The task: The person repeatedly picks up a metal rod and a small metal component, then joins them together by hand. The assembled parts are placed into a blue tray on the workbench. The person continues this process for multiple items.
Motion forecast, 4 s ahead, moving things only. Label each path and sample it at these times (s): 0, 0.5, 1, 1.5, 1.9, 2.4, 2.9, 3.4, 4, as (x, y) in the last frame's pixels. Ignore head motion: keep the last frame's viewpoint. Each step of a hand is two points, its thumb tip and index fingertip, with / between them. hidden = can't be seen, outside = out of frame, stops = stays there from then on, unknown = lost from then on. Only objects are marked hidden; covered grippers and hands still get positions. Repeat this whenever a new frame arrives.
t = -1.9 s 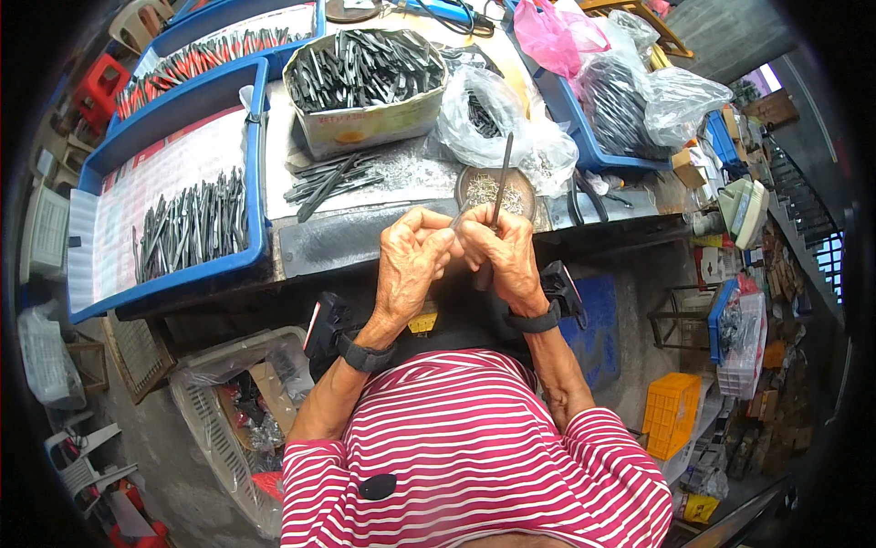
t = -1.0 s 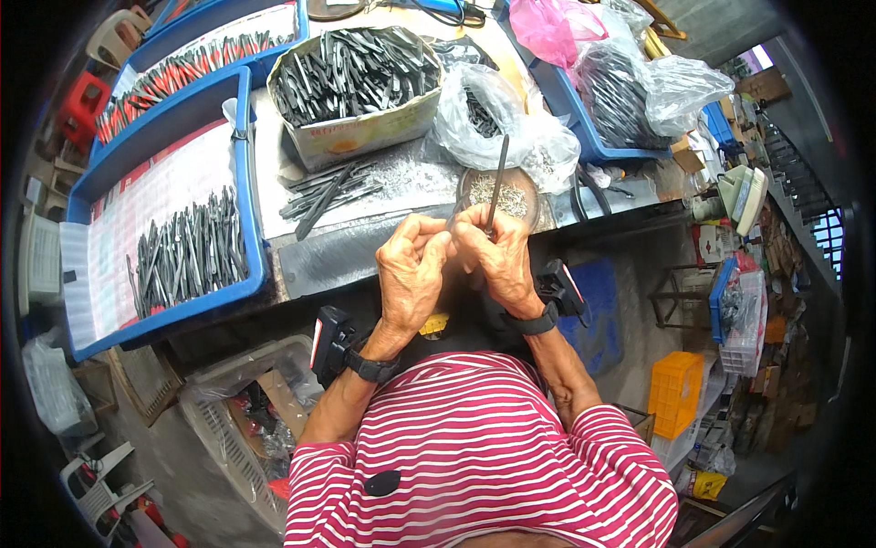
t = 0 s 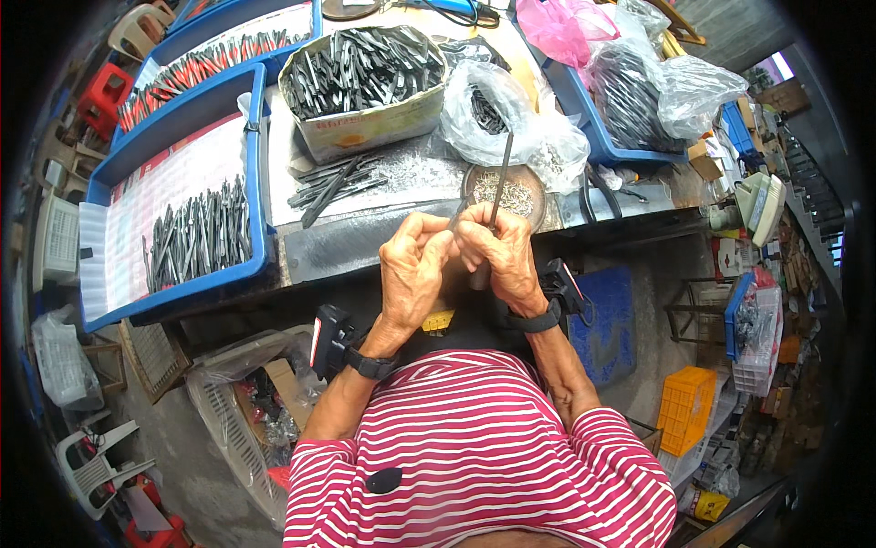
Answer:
long thin metal tool with dark handle: (495, 211) (494, 210) (493, 216) (488, 216) (489, 215) (493, 223) (492, 222) (516, 214) (568, 162)
short dark metal rod: (454, 222) (456, 223) (456, 224) (448, 229) (449, 229) (451, 231) (441, 224) (429, 219) (425, 217)
left hand: (449, 233)/(447, 227) (444, 234)/(445, 228) (443, 237)/(447, 229) (444, 234)/(442, 230) (445, 235)/(442, 230) (440, 238)/(442, 232) (435, 230)/(435, 222) (429, 231)/(422, 218) (422, 220)/(421, 213)
right hand: (463, 223)/(462, 233) (463, 224)/(463, 237) (463, 226)/(462, 238) (458, 226)/(455, 236) (459, 226)/(456, 236) (465, 236)/(459, 241) (462, 241)/(448, 228) (482, 229)/(469, 212) (520, 169)/(510, 144)

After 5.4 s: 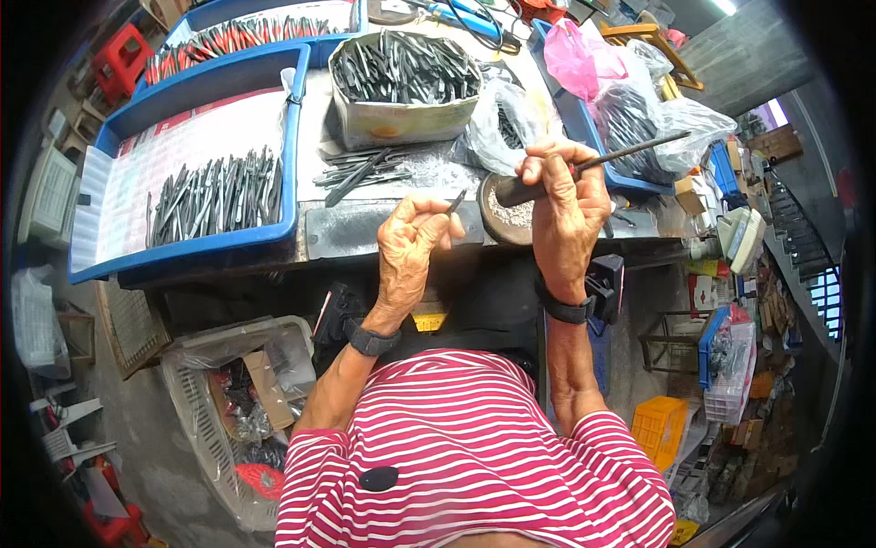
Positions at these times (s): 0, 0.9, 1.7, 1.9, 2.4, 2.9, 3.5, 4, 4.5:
long thin metal tool with dark handle: (589, 163) (572, 182) (575, 182) (571, 193) (518, 219) (507, 228) (519, 203) stops
short dark metal rod: (449, 211) (486, 231) (480, 224) (480, 221) (469, 221) (466, 221) (466, 222) (459, 218) (454, 218)
left hand: (447, 217)/(445, 207) (481, 241)/(477, 230) (474, 231)/(474, 222) (474, 228)/(474, 219) (468, 230)/(467, 220) (463, 229)/(462, 219) (456, 228)/(459, 223) (452, 231)/(455, 218) (445, 231)/(447, 217)
right hand: (548, 160)/(540, 153) (566, 194)/(565, 186) (570, 181)/(571, 182) (542, 200)/(541, 197) (479, 225)/(486, 206) (474, 227)/(483, 207) (471, 228)/(486, 198) (469, 221)/(475, 195) (464, 220)/(469, 198)

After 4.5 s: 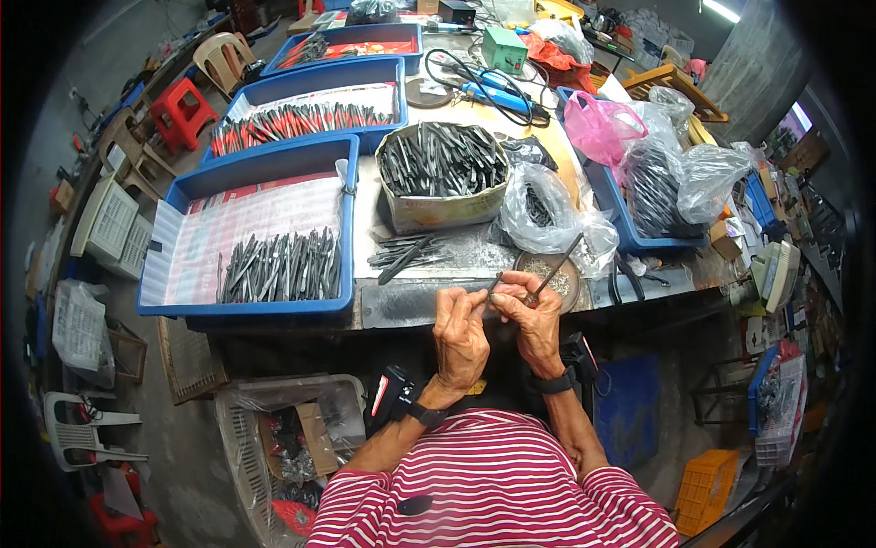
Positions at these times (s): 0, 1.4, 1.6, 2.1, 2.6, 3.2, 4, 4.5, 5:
long thin metal tool with dark handle: (543, 284) (532, 286) (532, 284) (528, 291) (520, 298) (529, 296) (529, 289) (522, 289) (521, 289)
right hand: (497, 296)/(503, 276) (492, 297)/(493, 281) (494, 299)/(494, 287) (490, 296)/(486, 292) (493, 291)/(486, 295) (500, 293)/(492, 301) (494, 293)/(488, 295) (489, 291)/(481, 290) (489, 289)/(477, 290)

